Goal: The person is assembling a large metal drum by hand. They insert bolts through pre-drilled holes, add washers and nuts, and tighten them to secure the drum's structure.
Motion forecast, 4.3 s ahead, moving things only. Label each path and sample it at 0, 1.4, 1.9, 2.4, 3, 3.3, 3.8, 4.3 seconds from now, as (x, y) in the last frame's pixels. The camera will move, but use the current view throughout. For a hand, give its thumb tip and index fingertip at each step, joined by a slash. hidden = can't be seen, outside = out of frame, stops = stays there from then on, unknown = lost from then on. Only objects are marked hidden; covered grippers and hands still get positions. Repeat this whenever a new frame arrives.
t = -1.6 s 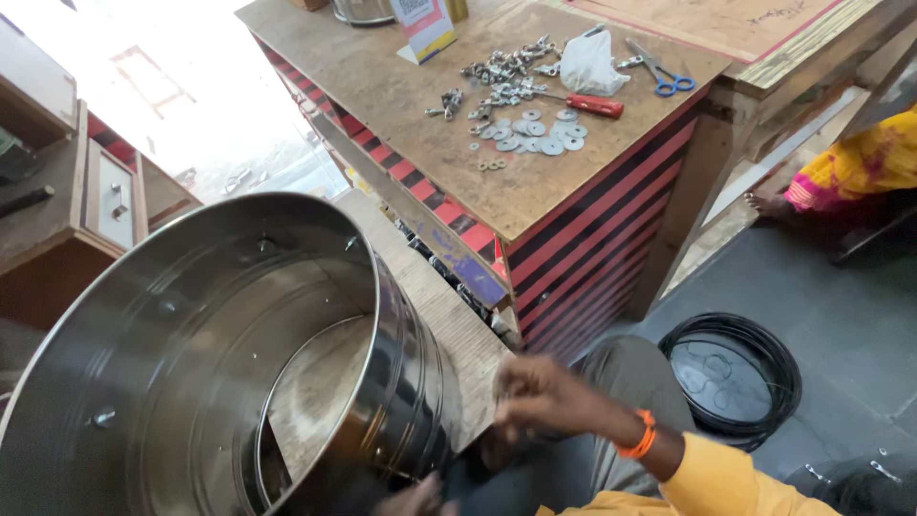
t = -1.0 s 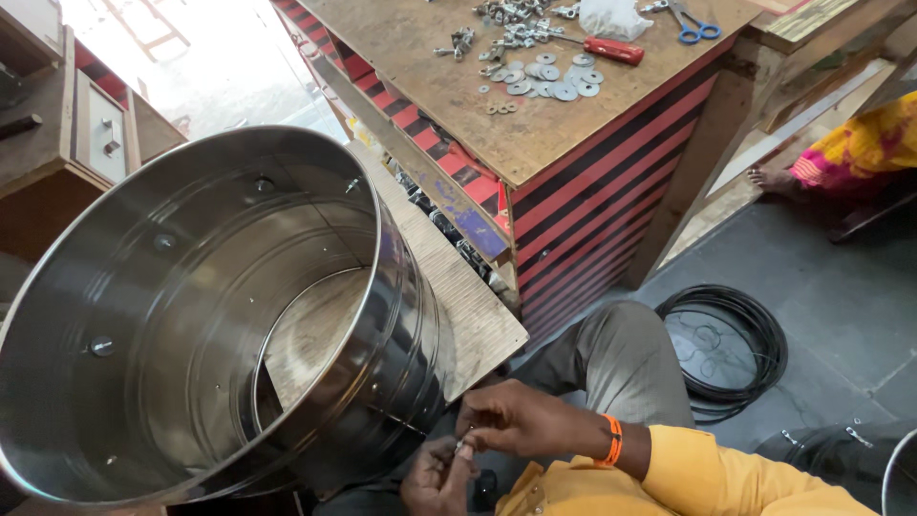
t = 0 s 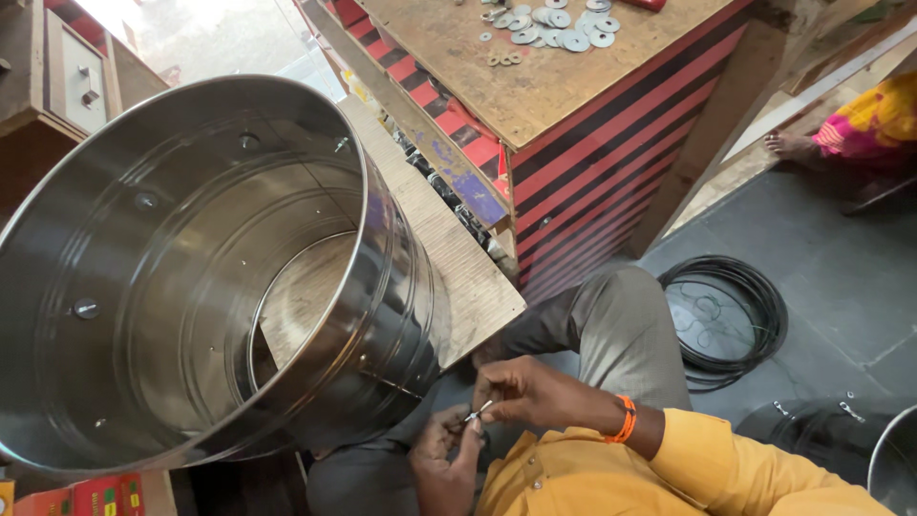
right hand: (482, 421)/(478, 413) (483, 412)/(492, 409) (488, 417)/(486, 401) (485, 412)/(486, 397) (484, 415)/(479, 396) (484, 417)/(482, 404) (485, 402)/(479, 393) (486, 400)/(488, 402)

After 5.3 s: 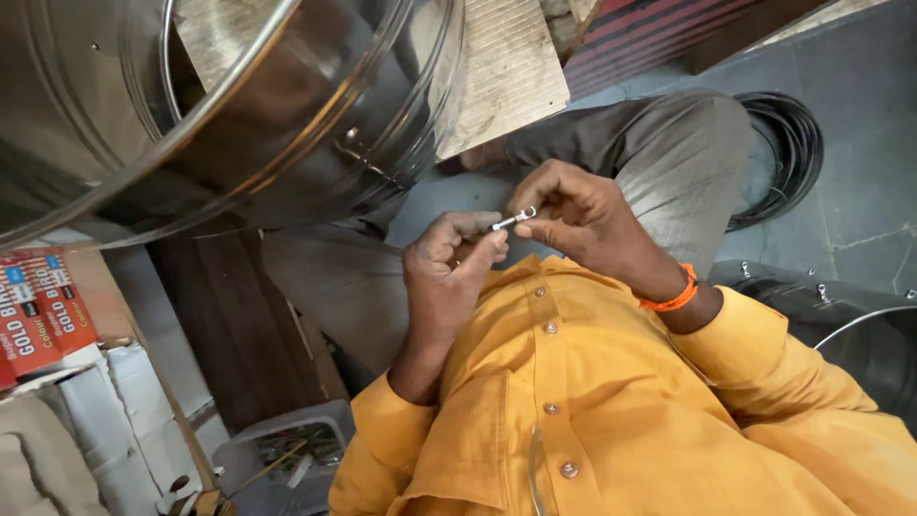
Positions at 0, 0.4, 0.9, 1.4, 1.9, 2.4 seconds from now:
steel eye bolt: (514, 219) (517, 221) (503, 237) (512, 235) (515, 231) (516, 227)
left hand: (499, 234)/(495, 220) (501, 231)/(498, 224) (475, 225)/(480, 258) (482, 220)/(491, 255) (490, 214)/(496, 253) (490, 222)/(495, 254)
right hand: (524, 233)/(521, 215) (521, 230)/(516, 213) (510, 251)/(497, 231) (516, 251)/(513, 233) (520, 241)/(518, 225) (517, 236)/(517, 227)

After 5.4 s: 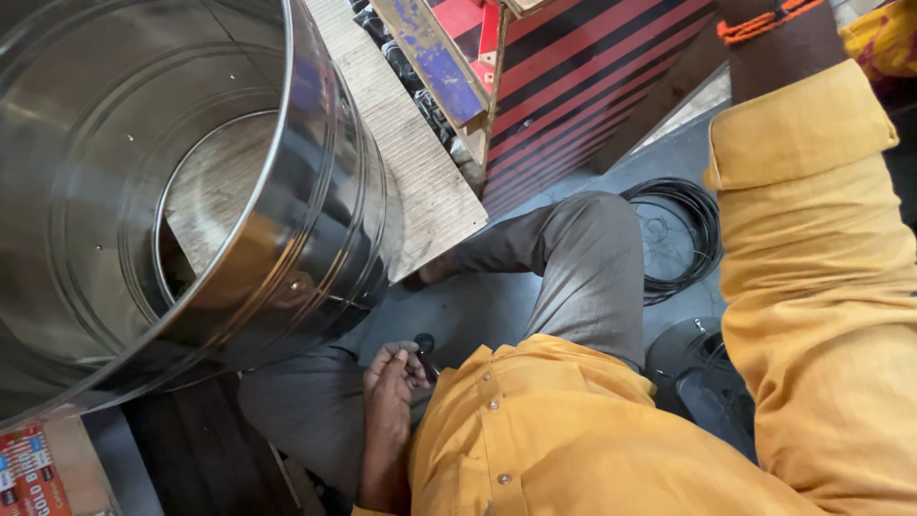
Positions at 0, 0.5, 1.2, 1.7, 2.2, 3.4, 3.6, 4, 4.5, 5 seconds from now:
steel eye bolt: hidden hidden (477, 305) (473, 296) (480, 283) hidden hidden hidden hidden hidden
left hand: (402, 351)/(412, 348) (408, 348)/(418, 346) (434, 334)/(434, 323) (436, 321)/(436, 327) (404, 335)/(411, 335) (395, 338)/(409, 351) (393, 344)/(408, 358) (394, 343)/(409, 355) (401, 353)/(414, 357) (417, 328)/(423, 334)

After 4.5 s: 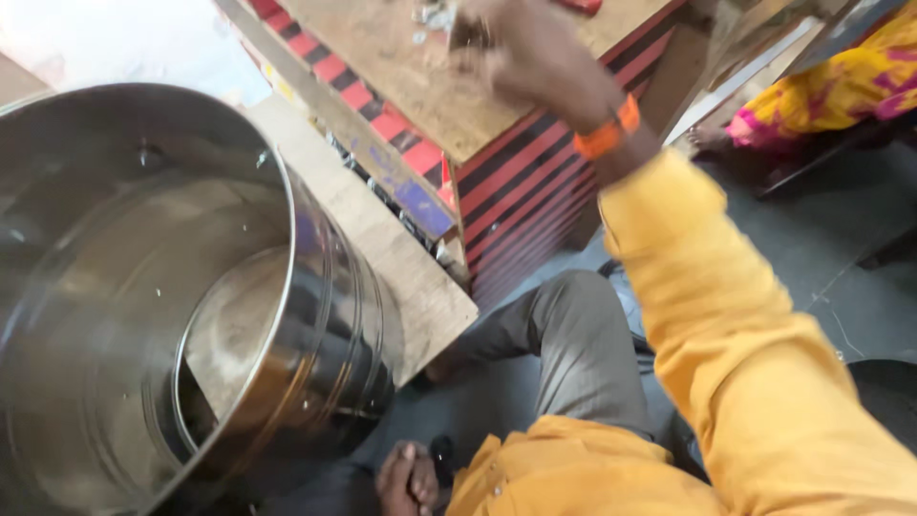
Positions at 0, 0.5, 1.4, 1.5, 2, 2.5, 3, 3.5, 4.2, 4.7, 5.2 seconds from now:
steel eye bolt: hidden hidden hidden (422, 410) (428, 406) (436, 401) (435, 418) (450, 373) (449, 376) (449, 372) (449, 368)
small brownish washer: hidden hidden (438, 411) (438, 406) hidden hidden hidden (454, 375) stops
left hand: (405, 451)/(419, 453) (417, 421)/(424, 426) (415, 421)/(418, 424) (414, 420)/(415, 424) (421, 412)/(415, 418) (417, 412)/(409, 405) (420, 421)/(420, 420) (419, 437)/(423, 412) (399, 422)/(418, 379) (426, 424)/(429, 386) (413, 425)/(431, 416)
right hand: (458, 69)/(466, 52) (439, 412)/(440, 397) (446, 416)/(444, 406) (443, 412)/(439, 403) (445, 420)/(453, 409) (447, 413)/(430, 397) (450, 428)/(427, 409) (463, 377)/(449, 368) (465, 380)/(451, 371) (462, 377)/(450, 366) (465, 371)/(451, 360)

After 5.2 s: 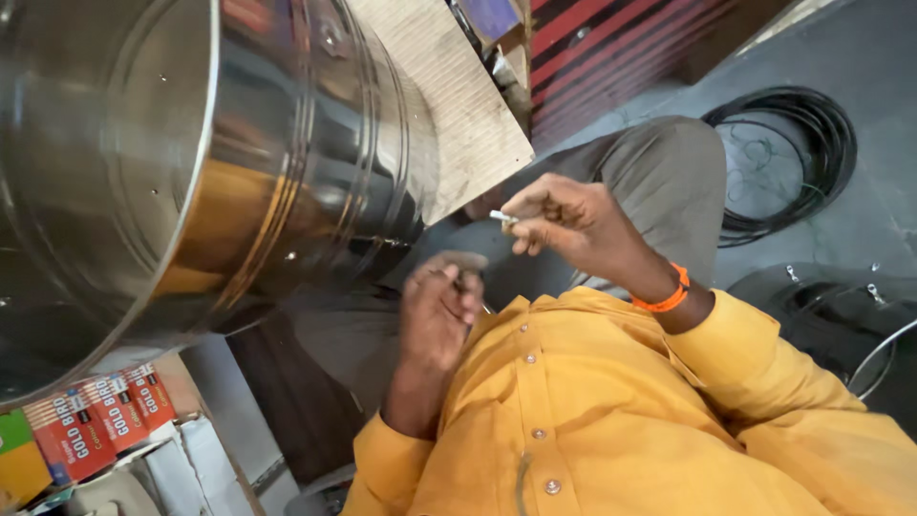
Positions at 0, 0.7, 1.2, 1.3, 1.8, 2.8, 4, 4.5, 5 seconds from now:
steel eye bolt: (504, 218) (596, 172) (502, 267) (501, 264) (566, 219) (558, 207) (373, 51) (363, 34) (369, 29)
small brownish washer: (509, 224) (598, 178) (584, 200) (582, 204) (570, 224) (563, 213) hidden hidden hidden
left hand: (450, 267)/(471, 264) (460, 286)/(467, 279) (488, 283)/(488, 269) (485, 267)/(486, 256) outside outside (273, 5)/outside (327, 55)/(310, 27) (320, 41)/(318, 24)
right hand: (522, 226)/(509, 210) (607, 184)/(607, 165) (515, 279)/(505, 259) (518, 275)/(508, 257) (580, 230)/(572, 215) (574, 221)/(566, 204) (394, 58)/(380, 36) (377, 46)/(376, 19) (379, 40)/(389, 30)

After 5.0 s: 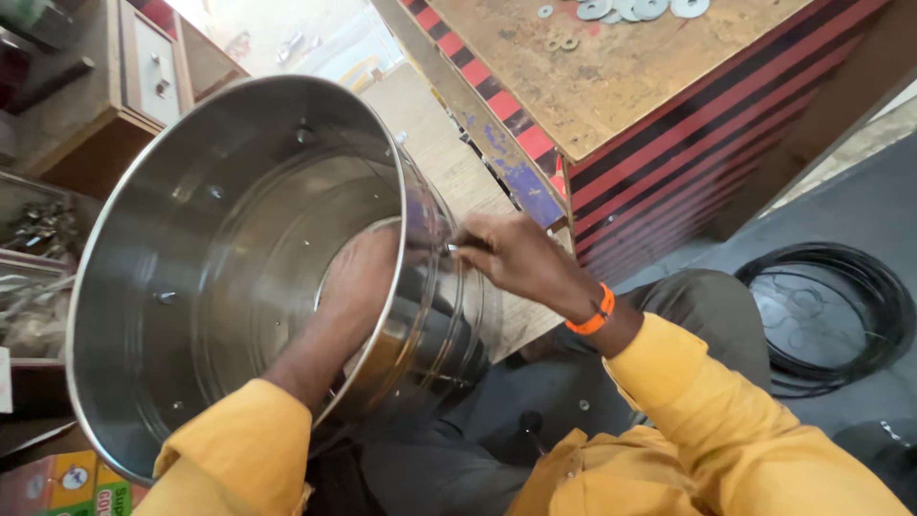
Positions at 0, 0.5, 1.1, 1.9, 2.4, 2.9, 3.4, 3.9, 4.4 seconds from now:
steel eye bolt: (451, 248) (452, 268) (456, 270) (454, 268) stops
left hand: (418, 257)/(416, 244) (435, 272)/(433, 247) (446, 271)/(427, 257) (447, 275)/(434, 257) (415, 268)/(423, 259) (432, 271)/(433, 255) (444, 272)/(448, 257) (436, 268)/(439, 258) (430, 270)/(434, 258)
right hand: (457, 254)/(464, 247) (460, 274)/(467, 260) (463, 274)/(469, 264) (460, 274)/(465, 266) (458, 275)/(465, 264) (459, 273)/(461, 261) (465, 267)/(465, 260) (463, 264)/(459, 259) (465, 274)/(463, 257)

